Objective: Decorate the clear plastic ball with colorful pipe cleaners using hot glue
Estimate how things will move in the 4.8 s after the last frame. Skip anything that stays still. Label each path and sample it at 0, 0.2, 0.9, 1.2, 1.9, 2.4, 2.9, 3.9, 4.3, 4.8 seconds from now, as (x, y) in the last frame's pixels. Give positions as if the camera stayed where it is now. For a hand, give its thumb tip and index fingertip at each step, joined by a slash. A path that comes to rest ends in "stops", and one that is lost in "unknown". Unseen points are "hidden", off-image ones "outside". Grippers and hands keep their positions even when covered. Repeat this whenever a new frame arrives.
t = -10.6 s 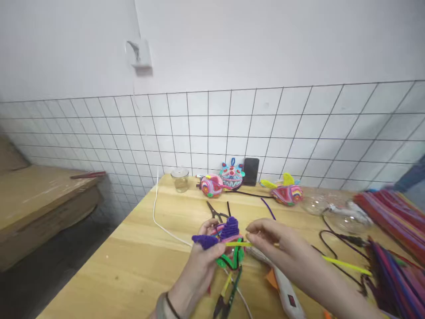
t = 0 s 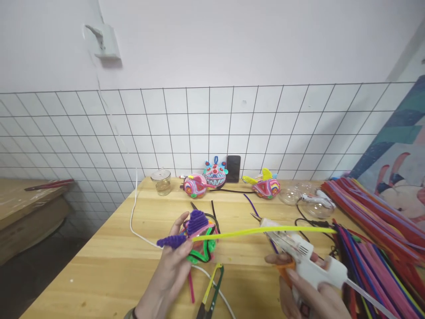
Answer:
clear ball decorated with pipe cleaners and purple fins: (201, 241) (198, 236) (203, 246) (205, 248) (206, 246) (208, 249) (210, 252) (213, 256) (215, 259) (213, 259)
yellow pipe cleaner: (264, 229) (241, 186) (235, 208) (274, 241) (237, 238) (238, 239) (217, 251) (217, 245) (250, 258) (245, 259)
white hot glue gun: hidden (276, 252) (248, 269) (262, 283) stops
left hand: (191, 238)/(187, 214) (188, 229)/(191, 216) (199, 237)/(195, 218) (202, 240)/(194, 220) (204, 251)/(194, 219) (207, 258)/(198, 223) (206, 258)/(201, 224) (205, 256)/(203, 222) (203, 259)/(203, 218) (200, 253)/(204, 217)

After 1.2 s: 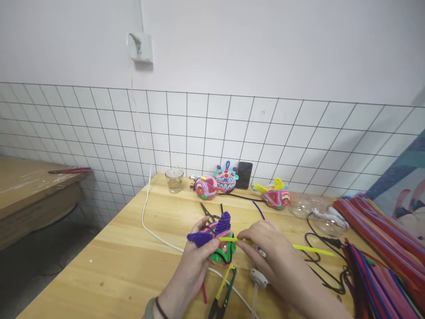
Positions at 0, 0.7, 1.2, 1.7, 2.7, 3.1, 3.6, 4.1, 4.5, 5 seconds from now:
clear ball decorated with pipe cleaners and purple fins: (221, 245) (223, 244) (226, 247) (227, 250) (230, 254) (232, 257) (229, 257) (230, 257) (230, 257) (223, 247)
yellow pipe cleaner: (292, 246) (253, 240) (255, 241) (235, 249) (234, 244) (266, 260) (261, 261) (258, 257) (259, 259) (226, 240)
left hand: (220, 237)/(209, 218) (223, 248)/(211, 218) (225, 254)/(214, 222) (225, 254)/(218, 223) (224, 252)/(220, 221) (223, 254)/(219, 218) (218, 249)/(220, 217) (217, 253)/(217, 215) (218, 255)/(219, 216) (216, 241)/(218, 216)
right hand: (239, 241)/(237, 243) (237, 240)/(241, 246) (238, 245)/(242, 247) (238, 251)/(246, 246) (241, 244)/(243, 240) (240, 245)/(233, 237) (236, 243)/(226, 239) (236, 239)/(224, 236) (235, 239)/(224, 231) (228, 237)/(228, 223)

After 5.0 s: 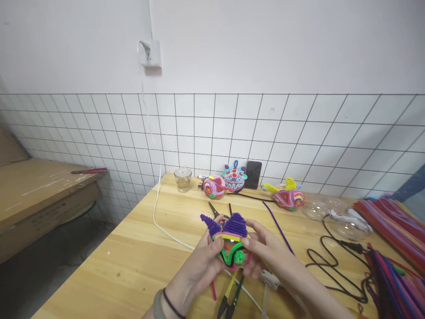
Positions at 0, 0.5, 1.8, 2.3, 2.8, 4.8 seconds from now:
clear ball decorated with pipe cleaners and purple fins: (232, 245) (225, 240) (210, 228) stops
yellow pipe cleaner: (235, 238) (236, 247) (248, 208) (242, 206) (244, 214) (248, 199)
white hot glue gun: (274, 281) (274, 281) (274, 281) (275, 268) (271, 264) (279, 272)
left hand: (225, 239)/(227, 215) (225, 236)/(216, 213) (203, 216)/(205, 215) (200, 215)/(203, 214) (204, 218)/(204, 218) (200, 216)/(208, 216)

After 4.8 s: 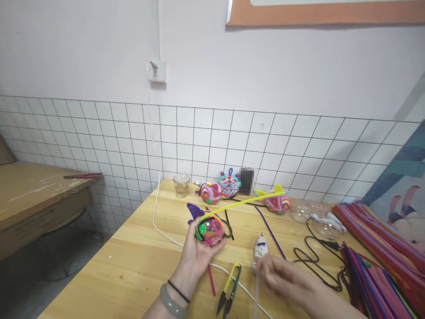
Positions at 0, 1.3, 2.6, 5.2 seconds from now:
clear ball decorated with pipe cleaners and purple fins: (210, 229) (212, 230) (201, 225) (183, 216)
yellow pipe cleaner: (243, 202) (241, 220) (225, 199) (196, 187)
left hand: (201, 218)/(208, 218) (208, 219)/(208, 216) (194, 215)/(199, 214) (175, 209)/(181, 206)
right hand: (261, 261)/(256, 267) (230, 247)/(229, 227) (327, 267)/(354, 292) (305, 197)/(306, 195)

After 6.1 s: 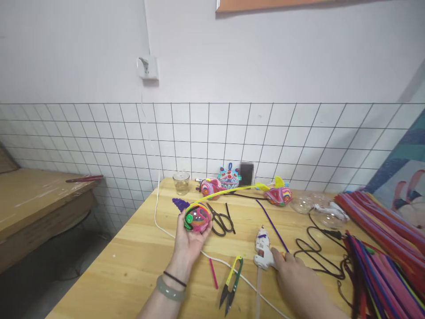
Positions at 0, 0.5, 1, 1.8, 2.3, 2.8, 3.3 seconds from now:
clear ball decorated with pipe cleaners and purple fins: (198, 217) (207, 222) (209, 221) (225, 232) (228, 235) (220, 228) (220, 229)
yellow pipe cleaner: (223, 192) (244, 208) (245, 213) (284, 264) (246, 270) (267, 274) (281, 282)
white hot glue gun: (266, 253) (273, 248) (276, 240) (264, 243) (277, 243) (277, 243) (263, 248)
left hand: (189, 210)/(197, 208) (198, 212)/(202, 209) (205, 216)/(206, 210) (223, 235)/(212, 208) (230, 236)/(213, 211) (216, 224)/(209, 207) (214, 227)/(210, 207)
right hand: (287, 273)/(271, 259) (288, 260)/(278, 249) (274, 250)/(271, 246) (267, 258)/(262, 242) (263, 294)/(249, 278) (268, 267)/(253, 246) (286, 261)/(269, 246)

